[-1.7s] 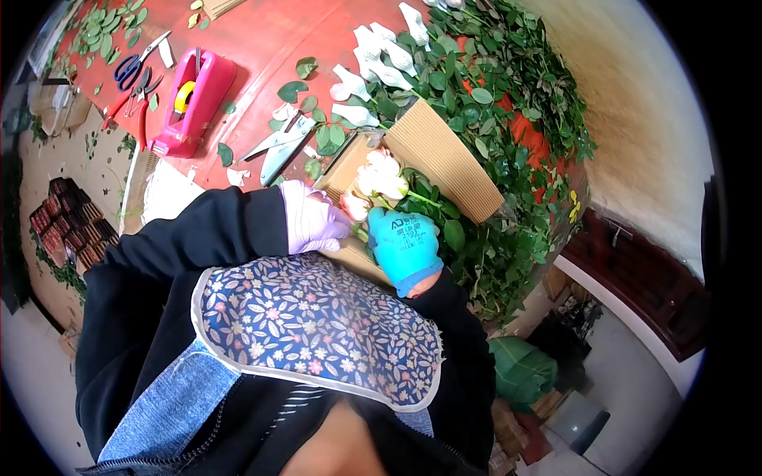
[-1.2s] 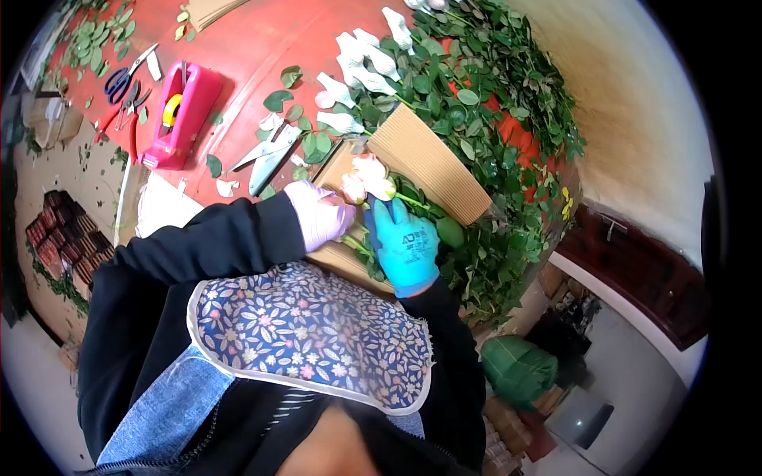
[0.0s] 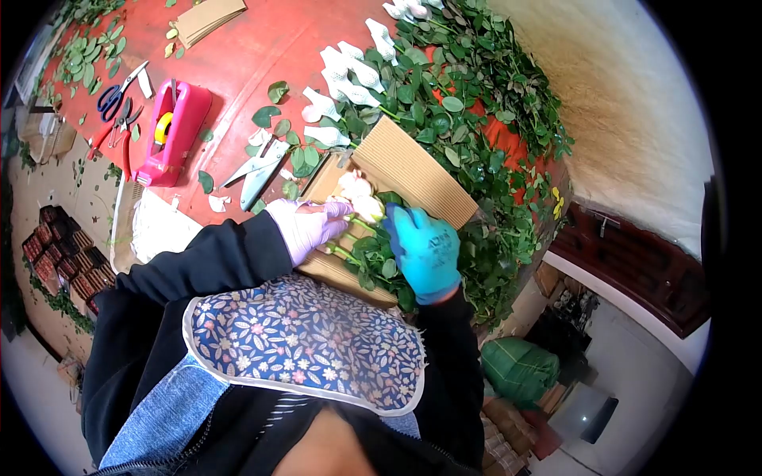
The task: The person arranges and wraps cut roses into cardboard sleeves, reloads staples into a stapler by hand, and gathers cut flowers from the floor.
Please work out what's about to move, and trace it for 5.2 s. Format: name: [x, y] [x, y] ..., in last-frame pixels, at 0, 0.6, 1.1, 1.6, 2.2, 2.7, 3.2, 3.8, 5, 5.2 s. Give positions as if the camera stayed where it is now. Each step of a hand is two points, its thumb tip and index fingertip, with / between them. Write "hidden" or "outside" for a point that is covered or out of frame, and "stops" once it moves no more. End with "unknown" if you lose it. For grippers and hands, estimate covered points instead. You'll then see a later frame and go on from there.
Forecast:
pale pink rose: [369, 208] [351, 239] [349, 236] [335, 240] stops
pale pink rose: [354, 184] [354, 184] [347, 189] [352, 191] [366, 200] [355, 182] [347, 171] [350, 175] [373, 179] [373, 179]
left hand: [326, 239]/[340, 229] [322, 235]/[338, 226] [327, 233]/[342, 223] [335, 247]/[349, 226] [329, 233]/[363, 217] [333, 230]/[362, 217] [338, 233]/[365, 217] [335, 213]/[365, 211] [338, 223]/[335, 214] [344, 224]/[347, 213]
right hand: [396, 226]/[396, 208] [375, 216]/[381, 196] [373, 215]/[369, 188] [373, 218]/[369, 186] [387, 245]/[388, 230] [392, 213]/[397, 202] [381, 203]/[385, 197] [384, 223]/[388, 213] [366, 209]/[378, 211] [368, 215]/[375, 204]

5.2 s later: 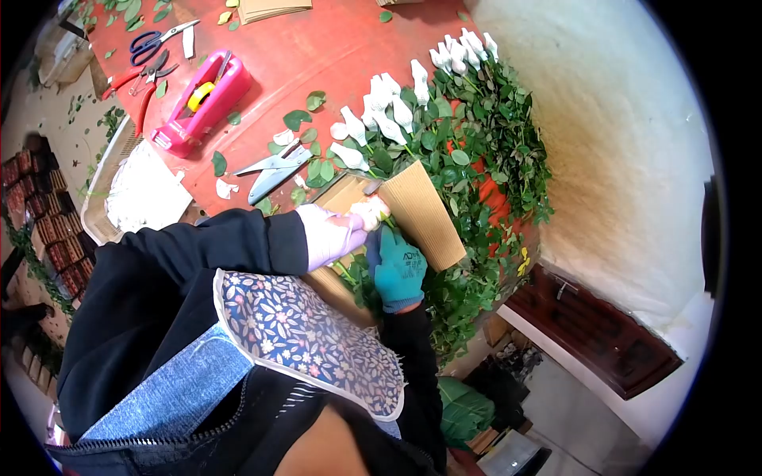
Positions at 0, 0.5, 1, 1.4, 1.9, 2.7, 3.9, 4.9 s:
small cardboard sheet: [274, 8] [274, 8] [274, 8] [274, 8] [274, 8] [274, 8] [391, 222] [304, 203]
left hand: [356, 246]/[359, 236] [363, 239]/[368, 226] [343, 241]/[361, 228] [344, 231]/[371, 230] [280, 266]/[293, 231] [264, 78]/[273, 64] [357, 222]/[366, 206] [301, 186]/[317, 177]
right hand: [372, 242]/[380, 233] [384, 250]/[396, 227] [380, 240]/[395, 217] [397, 247]/[406, 227] [394, 327]/[408, 309] [394, 286]/[406, 268] [418, 292]/[423, 263] [381, 279]/[389, 278]

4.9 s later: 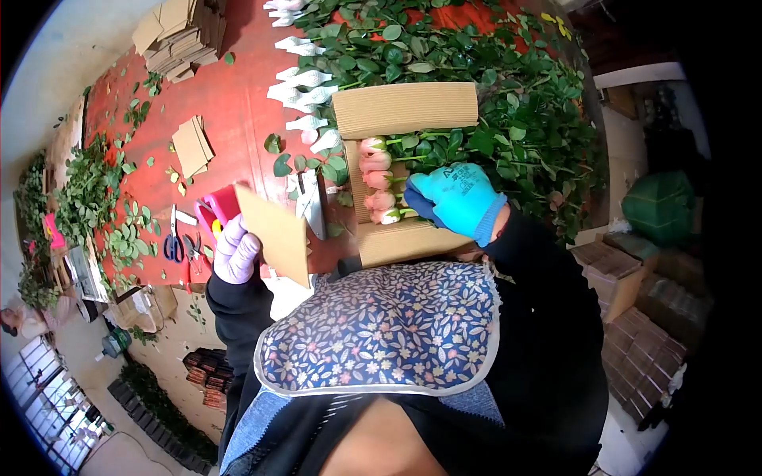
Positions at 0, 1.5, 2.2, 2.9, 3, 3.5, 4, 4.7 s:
large corrugated cardboard sleeve: [405, 111] [405, 111] [400, 210] [410, 212] [411, 215] [405, 152] [414, 173] [384, 173]
small cardboard sheet: [276, 234] [393, 174] [399, 172] [367, 163] [367, 163] [367, 163] hidden hidden
left hand: [249, 238]/[262, 213] [395, 194]/[386, 161] [390, 197]/[388, 158] [398, 238]/[389, 213] [394, 236]/[388, 205] [387, 203]/[371, 155] [397, 184]/[381, 158] [342, 178]/[351, 182]
right hand: [415, 202]/[424, 191] [440, 237]/[442, 191] [440, 221]/[442, 212] [401, 192]/[414, 182] [400, 197]/[415, 187] [368, 140]/[373, 117] [377, 177]/[393, 165] [402, 188]/[399, 186]

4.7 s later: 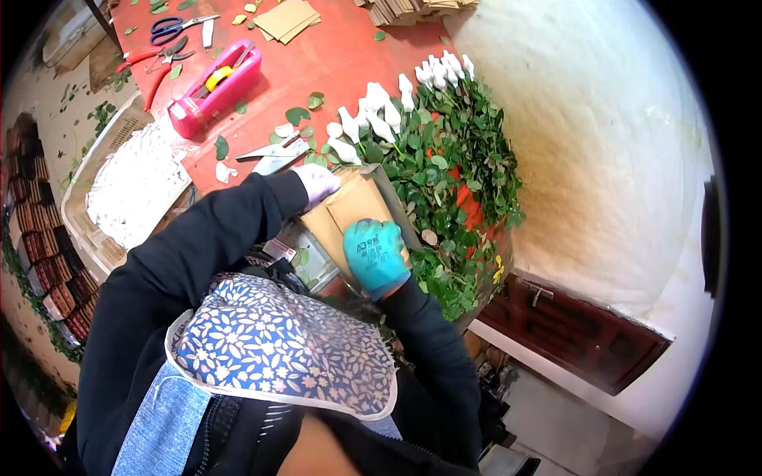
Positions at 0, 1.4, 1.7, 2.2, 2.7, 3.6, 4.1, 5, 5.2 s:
large corrugated cardboard sleeve: [355, 218] [357, 225] [357, 225] [355, 233] [355, 229] [352, 232] [394, 140] stops
metal plier stapler: [279, 156] [297, 183] [310, 198] [328, 204] [301, 213] [295, 180] [310, 234] [295, 246] [254, 184]
left hand: [342, 189]/[335, 196] [266, 198]/[295, 188] [284, 188]/[317, 195] [298, 188]/[305, 191] [285, 192]/[310, 178] [278, 166]/[300, 162] [304, 270]/[312, 221] [277, 266]/[303, 222] [278, 168]/[312, 162]
right hand: [367, 241]/[367, 238] [339, 255]/[362, 227] [352, 258]/[364, 229] [391, 283]/[397, 268] [388, 278]/[394, 264] [385, 280]/[395, 269] [286, 276]/[315, 235] [324, 267]/[315, 276] [295, 271]/[281, 265]

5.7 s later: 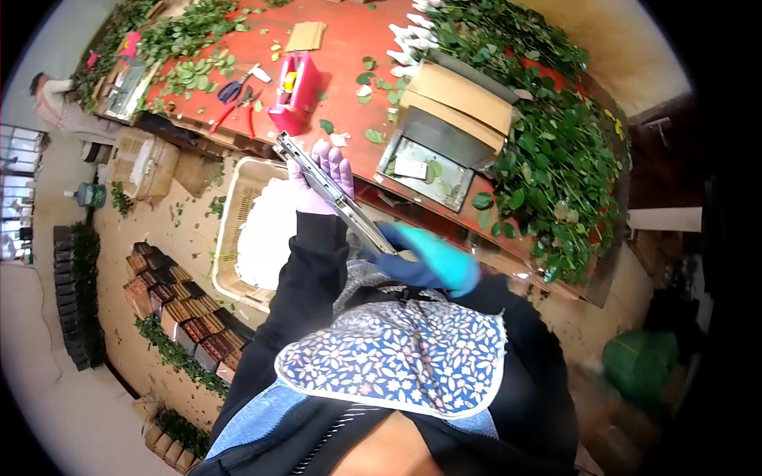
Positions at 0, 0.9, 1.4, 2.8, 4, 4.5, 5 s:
metal plier stapler: [337, 196] [342, 231] [343, 231] hidden [365, 207] [360, 203] [348, 165]
small staple box: [411, 168] [428, 177] [439, 179] [417, 182] stops
strip of staples: hidden hidden hidden hidden [388, 196] [370, 194] [358, 146]
left hand: [283, 161]/[315, 142] [339, 206]/[357, 211] [341, 207]/[358, 212] unknown
right hand: [375, 262]/[371, 234] [440, 190]/[443, 173] [456, 189]/[455, 174] [432, 158]/[431, 144] [394, 191]/[387, 185] [384, 200]/[378, 186] [363, 152]/[367, 139]

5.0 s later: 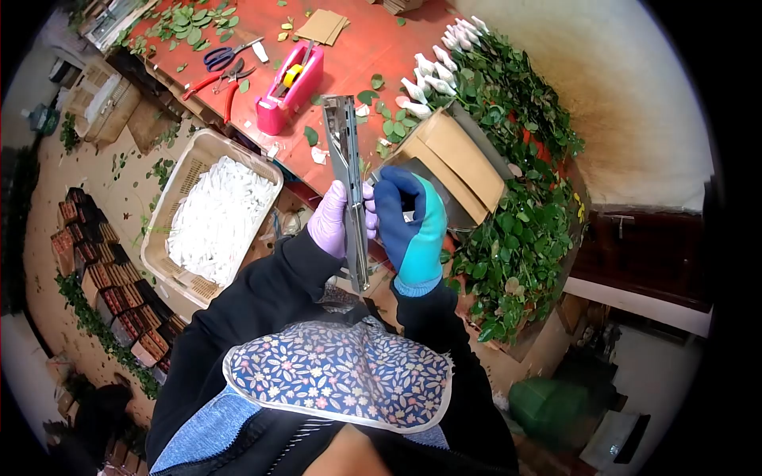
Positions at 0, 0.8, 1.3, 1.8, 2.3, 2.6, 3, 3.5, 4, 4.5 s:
metal plier stapler: [351, 190] [349, 196] [346, 197] [342, 196] [352, 226] [333, 239] [317, 247] [320, 251] [322, 252] [326, 247]
strip of staples: [376, 178] [359, 191] [356, 194] hidden hidden hidden hidden hidden hidden hidden
left hand: [335, 182]/[369, 194] [333, 193]/[383, 194] [328, 197]/[379, 200] [331, 204]/[375, 204] [329, 193]/[360, 202] [309, 203]/[334, 219] [297, 211]/[319, 231] [304, 218]/[322, 237] [311, 220]/[326, 240] [344, 236]/[339, 232]
right hand: [381, 187]/[386, 175] [366, 203]/[371, 188] [367, 208]/[367, 192] [356, 213]/[361, 192] [368, 207]/[373, 179] [408, 222]/[411, 209] [381, 200]/[388, 187] [399, 196]/[404, 189] [403, 207]/[404, 195] [390, 220]/[391, 188]

